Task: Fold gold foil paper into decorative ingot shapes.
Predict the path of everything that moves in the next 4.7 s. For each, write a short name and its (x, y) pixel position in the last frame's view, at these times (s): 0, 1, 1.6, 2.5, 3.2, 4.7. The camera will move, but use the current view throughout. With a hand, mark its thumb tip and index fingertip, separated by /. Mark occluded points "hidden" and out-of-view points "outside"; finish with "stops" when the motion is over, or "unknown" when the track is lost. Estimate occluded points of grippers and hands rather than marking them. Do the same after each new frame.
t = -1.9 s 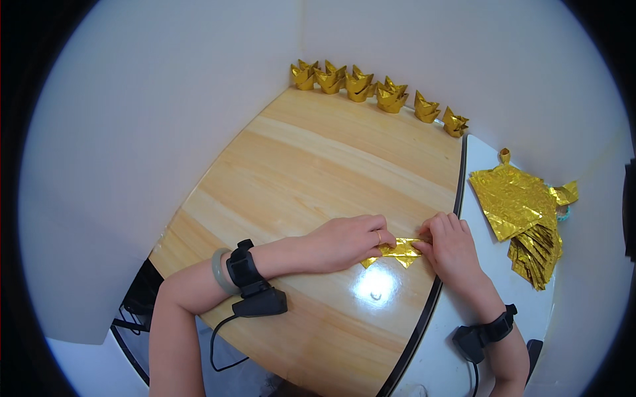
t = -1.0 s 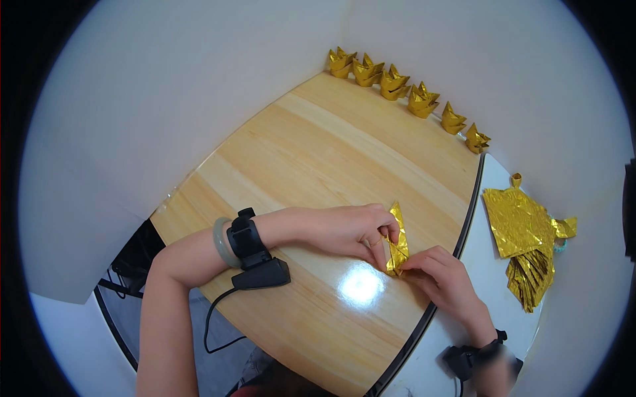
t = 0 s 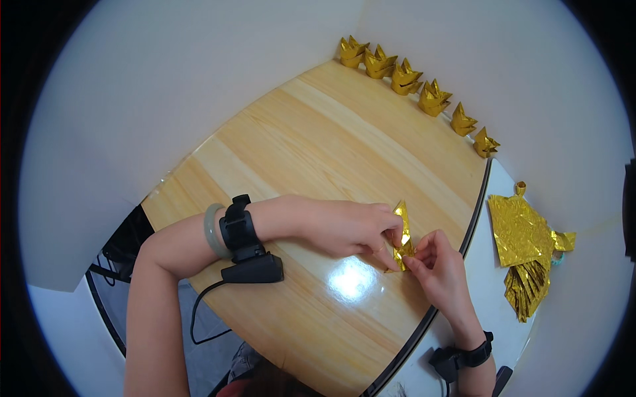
folded gold foil ingot: (402, 243) (407, 258) (396, 252) (406, 246) (400, 248) (398, 249)
left hand: (369, 258)/(392, 273) (378, 253)/(404, 258) (382, 266)/(408, 241) (385, 260)/(399, 243) (392, 264)/(402, 238) (382, 237)/(392, 238)
right hand: (407, 259)/(422, 250) (416, 250)/(423, 244) (409, 264)/(414, 249) (417, 255)/(424, 240) (420, 266)/(420, 255) (415, 263)/(410, 250)

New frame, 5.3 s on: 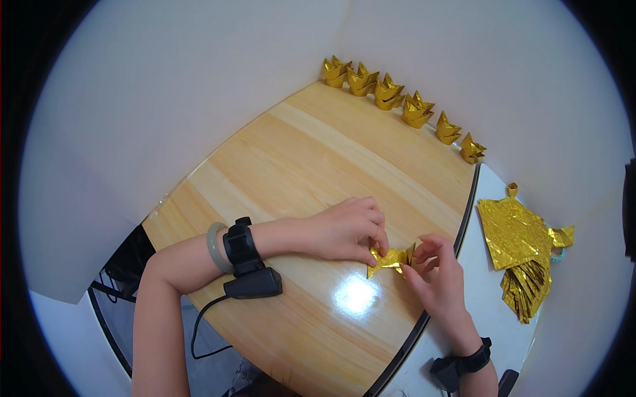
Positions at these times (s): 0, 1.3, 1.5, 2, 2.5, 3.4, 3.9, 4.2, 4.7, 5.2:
folded gold foil ingot: (392, 260) (398, 252) (399, 253) (404, 241) (413, 244) (416, 248) (422, 278) (399, 279) (393, 281) (394, 282)
left hand: (370, 265)/(381, 254) (393, 254)/(395, 247) (392, 248)/(393, 242) (389, 237)/(391, 230) (393, 236)/(396, 230) (388, 227)/(396, 221) (393, 263)/(408, 256) (375, 280)/(384, 273) (371, 278)/(375, 271) (372, 284)/(382, 274)
right hand: (407, 266)/(419, 244) (403, 254)/(408, 245) (408, 248)/(408, 249) (407, 251)/(410, 251) (423, 242)/(413, 237) (430, 238)/(407, 234) (414, 247)/(399, 257) (415, 262)/(415, 258) (404, 293)/(411, 283) (405, 299)/(412, 282)

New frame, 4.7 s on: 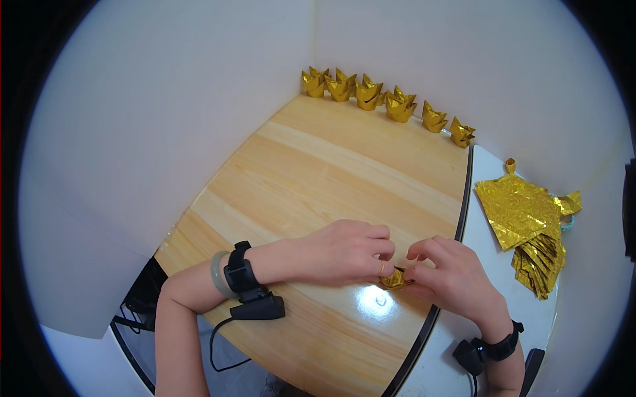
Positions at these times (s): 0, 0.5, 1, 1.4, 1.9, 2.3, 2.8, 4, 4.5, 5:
folded gold foil ingot: (394, 279) (395, 281) (393, 281) (397, 280) (434, 178) (428, 136) (426, 131) stops
gold foil sheet with paper backing: (516, 209) (516, 209) (516, 209) (516, 209) (516, 209) (516, 209) (516, 209) (545, 210) (560, 236) (551, 253)
left hand: (376, 279)/(378, 272) (376, 285)/(385, 274) (378, 282)/(382, 273) (379, 280)/(383, 272) (374, 261)/(386, 243) (378, 271)/(392, 250) (378, 271)/(391, 249) (369, 267)/(384, 246) (369, 263)/(385, 244) (369, 261)/(386, 241)
right hand: (410, 289)/(415, 278) (412, 295)/(415, 277) (415, 291)/(414, 283) (421, 285)/(417, 281) (454, 183)/(451, 181) (440, 141)/(440, 140) (440, 135)/(440, 133) (482, 233)/(498, 217) (489, 255)/(493, 240) (530, 240)/(529, 236)

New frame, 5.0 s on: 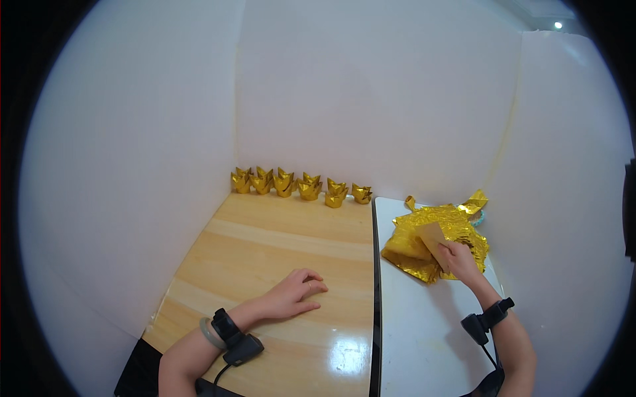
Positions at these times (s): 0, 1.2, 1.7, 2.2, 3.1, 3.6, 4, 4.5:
gold foil sheet with paper backing: (429, 243) (322, 285) (326, 281) (325, 273) (325, 278) (320, 275) (317, 272) (309, 301)
left hand: (318, 308)/(326, 290) (312, 308)/(314, 273) (316, 320)/(321, 283) (304, 286)/(301, 264) unknown
right hand: (444, 246)/(444, 244) (343, 316)/(339, 271) (352, 312)/(345, 278) (356, 289)/(355, 254) (352, 304)/(352, 264) (358, 297)/(348, 291) (353, 308)/(344, 299) (343, 304)/(333, 285)

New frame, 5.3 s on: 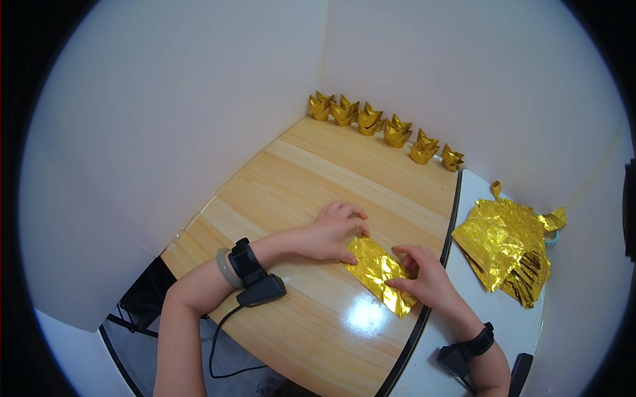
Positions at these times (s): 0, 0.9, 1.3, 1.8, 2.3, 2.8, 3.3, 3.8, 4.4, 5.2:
gold foil sheet with paper backing: (381, 275) (389, 282) (390, 283) (390, 290) (390, 289) (388, 293) (390, 294) (393, 280) (388, 262) (388, 261)
left hand: (351, 258)/(366, 229) (362, 250)/(374, 236) (360, 248)/(371, 239) (354, 251)/(361, 252) (359, 251)/(368, 251) (368, 261)/(379, 260) (363, 265)/(375, 265) (358, 260)/(370, 258) (360, 262)/(375, 255) (360, 280)/(373, 275)
right hand: (389, 280)/(396, 257) (396, 265)/(399, 249) (399, 263)/(398, 248) (399, 277)/(387, 269) (396, 282)/(387, 272) (395, 284)/(385, 275) (404, 284)/(390, 275) (421, 275)/(409, 268) (412, 288)/(403, 270) (408, 272)/(407, 263)

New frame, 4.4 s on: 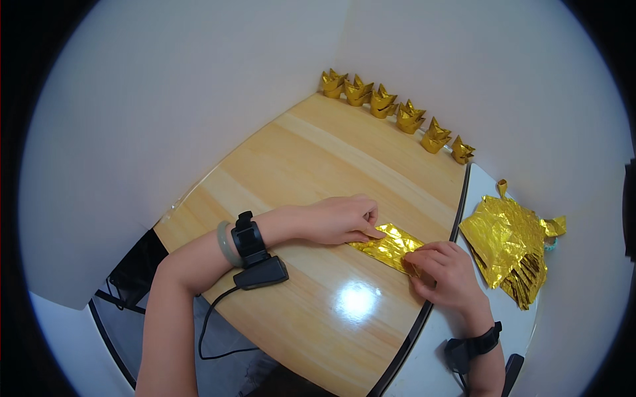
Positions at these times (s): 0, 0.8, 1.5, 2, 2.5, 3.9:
gold foil sheet with paper backing: (395, 248) (394, 247) (392, 248) (387, 247) (390, 242) (377, 242)
left hand: (366, 245)/(382, 239) (365, 264)/(379, 260) (368, 270)/(380, 264) (371, 253)/(384, 236) (368, 244)/(374, 233) (360, 252)/(385, 228)
right hand: (417, 277)/(410, 258) (413, 260)/(413, 251) (410, 252)/(419, 237) (405, 253)/(414, 240) (418, 249)/(417, 243) (373, 296)/(399, 230)

